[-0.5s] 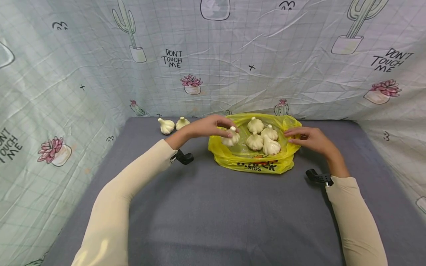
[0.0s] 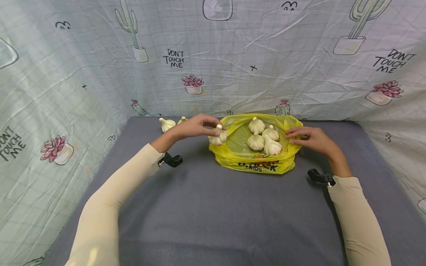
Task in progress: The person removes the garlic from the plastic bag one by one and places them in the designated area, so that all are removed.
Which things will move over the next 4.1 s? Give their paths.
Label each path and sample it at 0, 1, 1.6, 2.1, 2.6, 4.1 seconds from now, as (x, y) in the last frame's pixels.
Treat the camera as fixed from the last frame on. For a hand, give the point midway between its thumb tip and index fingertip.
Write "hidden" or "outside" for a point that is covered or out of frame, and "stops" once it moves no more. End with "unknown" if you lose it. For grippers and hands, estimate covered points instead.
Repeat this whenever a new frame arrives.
white garlic bulb: (218, 136) (206, 132) (201, 127) (199, 125) stops
left hand: (221, 133) (209, 127) (204, 123) (200, 120) stops

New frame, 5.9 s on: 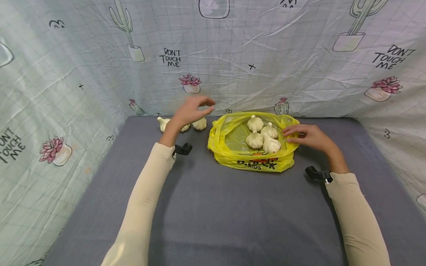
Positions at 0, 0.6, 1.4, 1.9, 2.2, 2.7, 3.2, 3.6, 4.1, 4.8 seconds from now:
white garlic bulb: (271, 145) (271, 145) (271, 145) (274, 147) (272, 147) (272, 147) (273, 146) (275, 144) (271, 143) (262, 139)
left hand: (214, 107) (262, 132) (275, 146) (276, 150) (276, 147) (275, 148) (283, 146) (284, 140) (277, 140) (268, 135)

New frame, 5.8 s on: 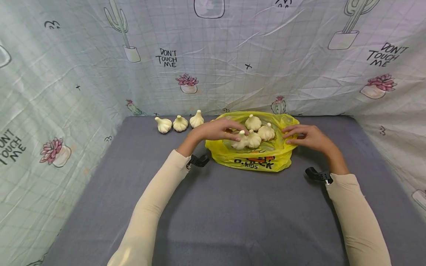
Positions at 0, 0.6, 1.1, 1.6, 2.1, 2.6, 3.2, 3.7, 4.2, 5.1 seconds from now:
white garlic bulb: (240, 141) (217, 142) (201, 144) (186, 145) (174, 144) (165, 144) (161, 142) stops
left hand: (243, 138) (221, 138) (203, 140) (188, 140) (176, 139) (165, 139) (162, 136) (159, 135) stops

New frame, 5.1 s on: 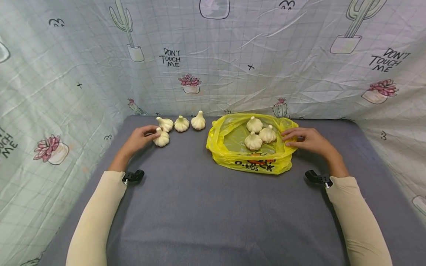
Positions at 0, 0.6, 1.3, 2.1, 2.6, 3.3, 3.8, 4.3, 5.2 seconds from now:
left hand: (159, 132) (159, 126) (180, 123) (208, 125) (218, 125) (230, 126) (239, 128) (246, 132) (254, 137)

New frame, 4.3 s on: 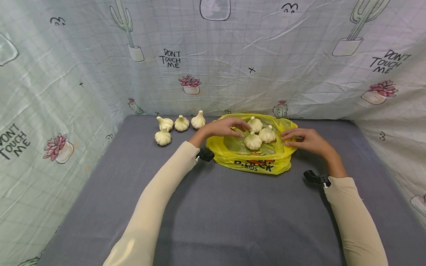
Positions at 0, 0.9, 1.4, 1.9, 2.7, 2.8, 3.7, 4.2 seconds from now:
white garlic bulb: (252, 141) (253, 142) (250, 140) (249, 138) (239, 138) (237, 139) (215, 141) (203, 143)
left hand: (246, 133) (253, 137) (252, 137) (254, 133) (241, 133) (239, 133) (216, 136) (204, 140)

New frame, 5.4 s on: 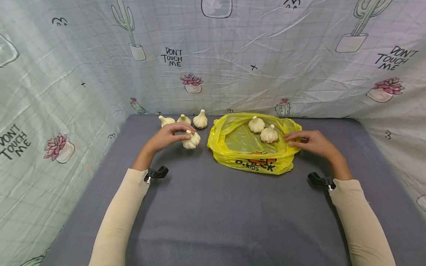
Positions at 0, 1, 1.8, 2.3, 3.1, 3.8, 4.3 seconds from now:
white garlic bulb: (191, 140) (185, 135) (184, 133) (185, 133) (186, 137) (183, 135) (182, 134)
left hand: (191, 136) (183, 130) (185, 127) (185, 127) (186, 133) (182, 131) (183, 127)

